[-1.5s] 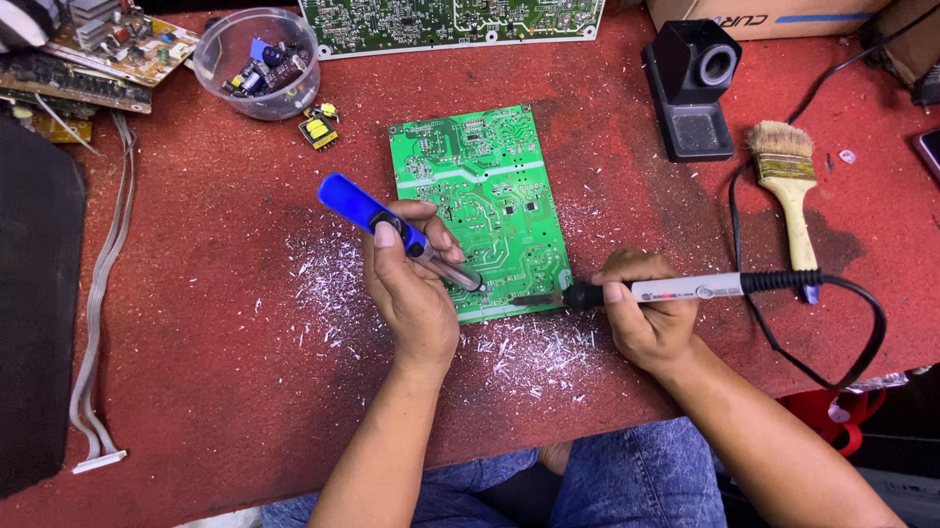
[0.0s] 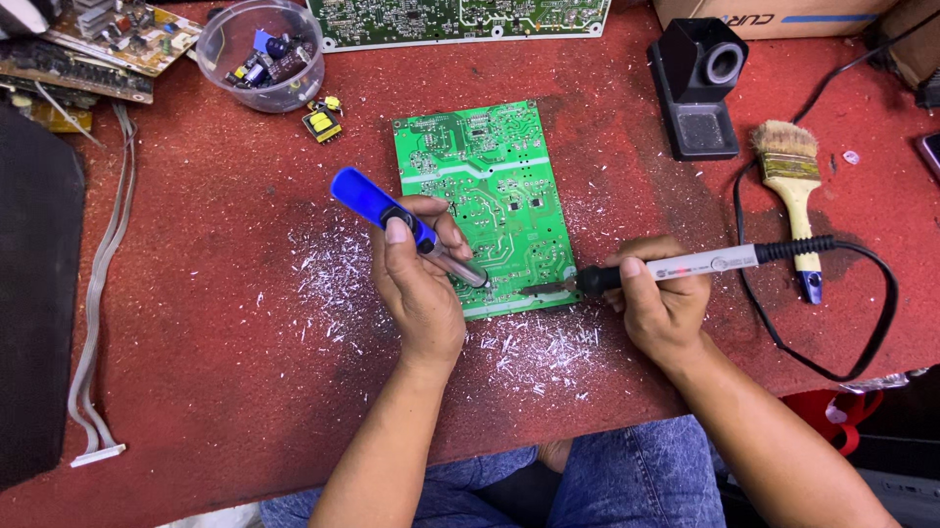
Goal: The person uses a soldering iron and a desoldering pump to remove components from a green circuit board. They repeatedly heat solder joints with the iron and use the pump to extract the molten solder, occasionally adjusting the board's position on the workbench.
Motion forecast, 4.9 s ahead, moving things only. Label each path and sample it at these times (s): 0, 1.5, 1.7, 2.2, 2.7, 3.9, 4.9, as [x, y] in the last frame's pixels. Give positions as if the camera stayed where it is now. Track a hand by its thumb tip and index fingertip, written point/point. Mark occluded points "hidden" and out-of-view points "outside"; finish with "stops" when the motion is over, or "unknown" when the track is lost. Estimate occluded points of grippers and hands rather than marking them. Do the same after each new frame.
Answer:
gray and black soldering iron: [668, 268] [667, 282] [671, 279] [668, 287] [673, 287] [664, 283] [674, 292]
right hand: [631, 262]/[610, 261] [619, 275]/[605, 271] [624, 273]/[608, 265] [615, 276]/[604, 270] [618, 278]/[606, 273] [616, 271]/[603, 264] [620, 280]/[607, 275]

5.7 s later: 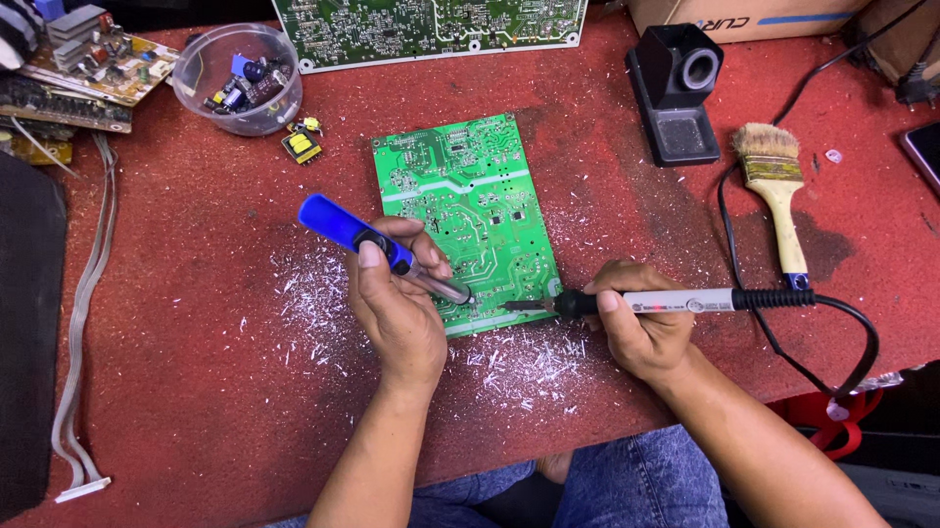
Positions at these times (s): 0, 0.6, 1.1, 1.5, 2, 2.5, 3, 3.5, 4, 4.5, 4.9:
blue and silver desoldering pump: [389, 254] [384, 257] [387, 255] [381, 255] [381, 266] [372, 301] [381, 300] [388, 300] [393, 300] [493, 304] [386, 322]
gray and black soldering iron: [654, 301] [650, 294] [641, 277] [640, 274] [642, 277] [648, 288] [652, 301] [652, 301] [654, 299] [687, 283] [691, 293]
left hand: [366, 248]/[411, 228] [363, 252]/[404, 230] [365, 251]/[407, 231] [353, 251]/[401, 227] [374, 257]/[386, 230] [368, 291]/[348, 261] [380, 291]/[362, 260] [390, 292]/[371, 260] [399, 292]/[382, 261] [515, 305]/[525, 271] [262, 339]/[377, 327]
right hand: [598, 295]/[587, 291] [593, 287]/[578, 285] [576, 283]/[567, 281] [571, 280]/[566, 278] [574, 283]/[572, 284] [581, 289]/[579, 290] [584, 301]/[578, 300] [585, 300]/[579, 299] [585, 298]/[579, 297] [627, 267]/[614, 265] [628, 275]/[616, 273]

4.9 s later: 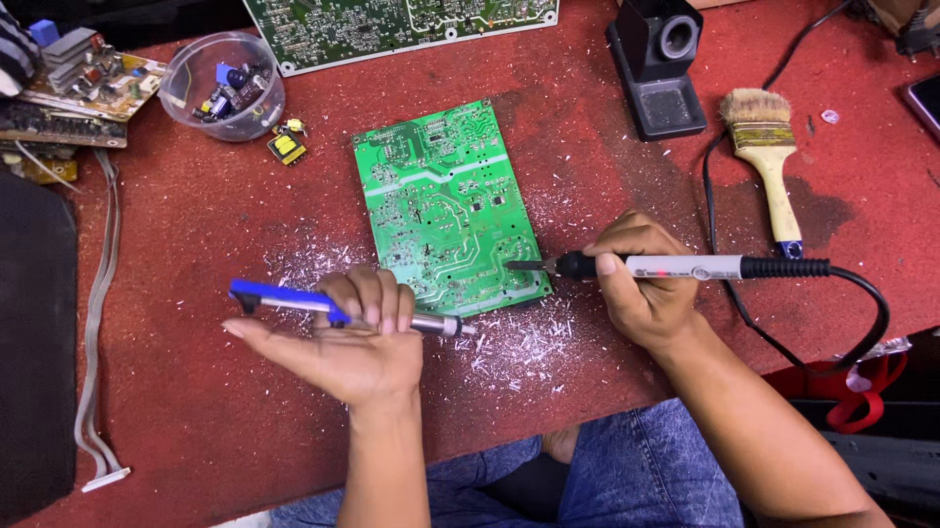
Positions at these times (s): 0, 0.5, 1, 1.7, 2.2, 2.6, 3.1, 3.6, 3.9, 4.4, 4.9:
blue and silver desoldering pump: [357, 311] [353, 311] [342, 298] [350, 288] [358, 283] [361, 281] [362, 281] [367, 279] [384, 278] [352, 220] [320, 203]
gray and black soldering iron: [662, 267] [663, 266] [638, 261] [625, 262] [624, 261] [624, 277] [622, 279] [621, 279] [640, 266] [650, 191] [610, 157]
left hand: [238, 331]/[348, 315] [292, 302]/[312, 266] [283, 308]/[315, 268] [301, 298]/[332, 258] [316, 291]/[348, 252] [324, 290]/[352, 252] [324, 292]/[356, 251] [341, 287]/[360, 251] [402, 278]/[396, 246] [331, 214]/[362, 179] [274, 178]/[296, 149]
right hand: [599, 253]/[589, 251] [600, 253]/[589, 253] [583, 258]/[570, 262] [571, 257]/[561, 259] [568, 257]/[561, 261] [558, 276]/[554, 275] [554, 279]/[552, 277] [556, 277]/[553, 276] [579, 260]/[569, 258] [613, 187]/[594, 205] [576, 153]/[564, 175]

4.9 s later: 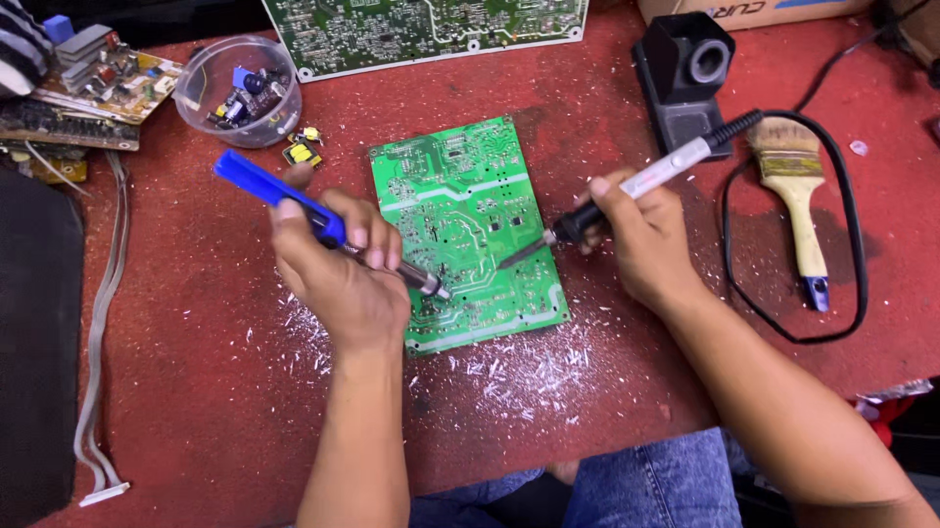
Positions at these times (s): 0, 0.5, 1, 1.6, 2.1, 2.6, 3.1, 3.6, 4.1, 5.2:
blue and silver desoldering pump: [335, 230] [369, 226] [380, 224] [379, 233] stops
gray and black soldering iron: [632, 188] [614, 207] [613, 211] [625, 243] [629, 258] [629, 242] [631, 250] [631, 254] [633, 272] [632, 272]
left hand: [288, 205]/[312, 174] [326, 206]/[369, 182] [351, 204]/[394, 191] [349, 213]/[387, 199] [351, 215]/[389, 200] [355, 215]/[393, 202] [357, 216]/[395, 202] [357, 217]/[396, 204] [364, 217]/[400, 205] [367, 214]/[404, 203]
right hand: [596, 182]/[582, 204] [572, 213]/[564, 226] [568, 217]/[561, 229] [559, 247]/[561, 258] [562, 257]/[563, 266] [560, 242]/[570, 258] [558, 249]/[566, 263] [557, 253]/[565, 264] [552, 266]/[567, 274] [554, 266]/[565, 275]

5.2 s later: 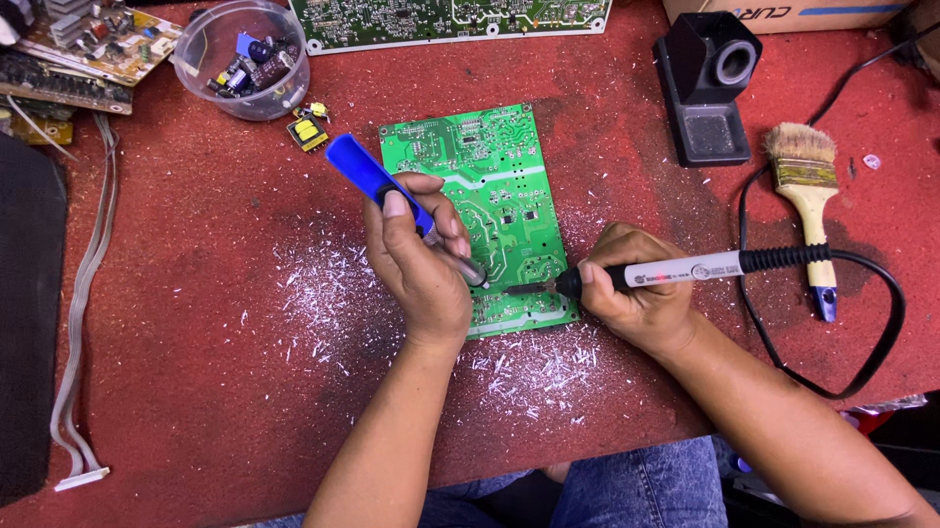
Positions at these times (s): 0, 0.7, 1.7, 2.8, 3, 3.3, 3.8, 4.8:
blue and silver desoldering pump: [411, 216] [400, 207] [414, 237] [269, 236] [274, 233] [253, 216] [341, 235] [361, 232]
gray and black soldering iron: [662, 273] [660, 256] [654, 228] [681, 209] [678, 210] [672, 213] [667, 214] [648, 216]
left hand: [394, 196]/[432, 186] [417, 191]/[402, 160] [428, 227]/[420, 190] [213, 220]/[210, 187] [206, 216]/[224, 184] [195, 220]/[233, 170] [284, 238]/[380, 233] [318, 218]/[360, 198]
right hand: [580, 262]/[590, 272] [578, 256]/[588, 267] [589, 229]/[595, 242] [623, 201]/[626, 218] [616, 204]/[614, 216] [607, 209]/[611, 213] [604, 210]/[604, 213] [590, 219]/[593, 232]

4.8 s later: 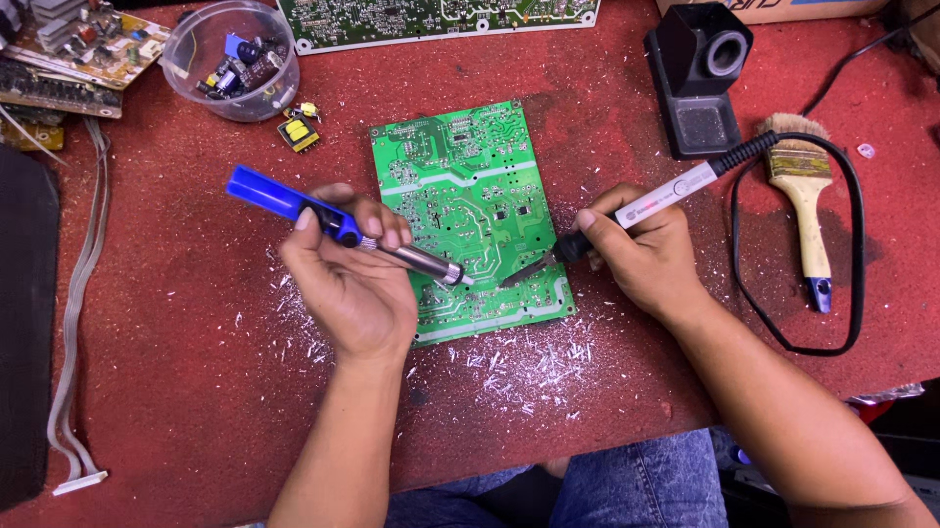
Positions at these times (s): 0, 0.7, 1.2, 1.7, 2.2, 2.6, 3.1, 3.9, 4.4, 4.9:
green circuit board with white stripe: [470, 219] [470, 219] [470, 219] [489, 175] [488, 176] [478, 172] [472, 180] [473, 185] [477, 187] [480, 191]
blue and silver desoldering pump: [350, 232] [346, 252] [415, 309] [399, 304] [406, 310] [486, 326] [509, 305] [520, 315] [529, 316] [530, 329]
gray and black soldering iron: [639, 210] [661, 221] [728, 231] [762, 224] [640, 233] [647, 223] [635, 241] [636, 258] [641, 254] [773, 195]
left hand: [305, 219]/[347, 198] [393, 222]/[400, 228] [482, 330]/[460, 306] [500, 266]/[460, 288] [499, 256]/[449, 240] [472, 262]/[477, 247] [461, 240]/[504, 232] [482, 256]/[510, 253] [488, 262]/[515, 258] [503, 272]/[518, 257]
right hand: [581, 214]/[584, 227] [597, 222]/[600, 211] [660, 215]/[667, 181] [712, 190]/[740, 153] [582, 239]/[612, 196] [580, 224]/[614, 175] [570, 236]/[597, 193] [575, 257]/[592, 216] [580, 258]/[597, 217] [725, 186]/[699, 144]

